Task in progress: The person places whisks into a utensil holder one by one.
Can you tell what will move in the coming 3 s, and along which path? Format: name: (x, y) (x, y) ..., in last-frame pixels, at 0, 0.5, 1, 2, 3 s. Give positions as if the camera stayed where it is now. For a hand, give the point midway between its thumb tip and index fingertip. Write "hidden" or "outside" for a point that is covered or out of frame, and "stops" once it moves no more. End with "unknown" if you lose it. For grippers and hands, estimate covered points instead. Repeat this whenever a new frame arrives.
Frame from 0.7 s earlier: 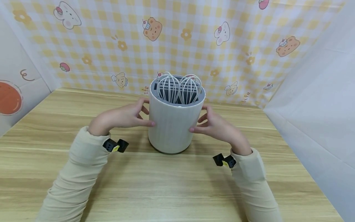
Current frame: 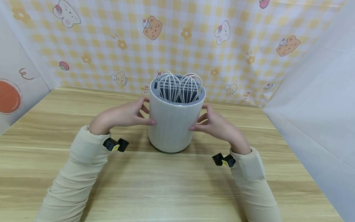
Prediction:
white cylindrical utensil holder with whisks: (174, 117) (174, 114) (175, 110) (175, 100) (175, 92)
left hand: (152, 112) (153, 109) (154, 105) (154, 97) (156, 97)
right hand: (193, 117) (193, 114) (193, 110) (191, 104) (187, 104)

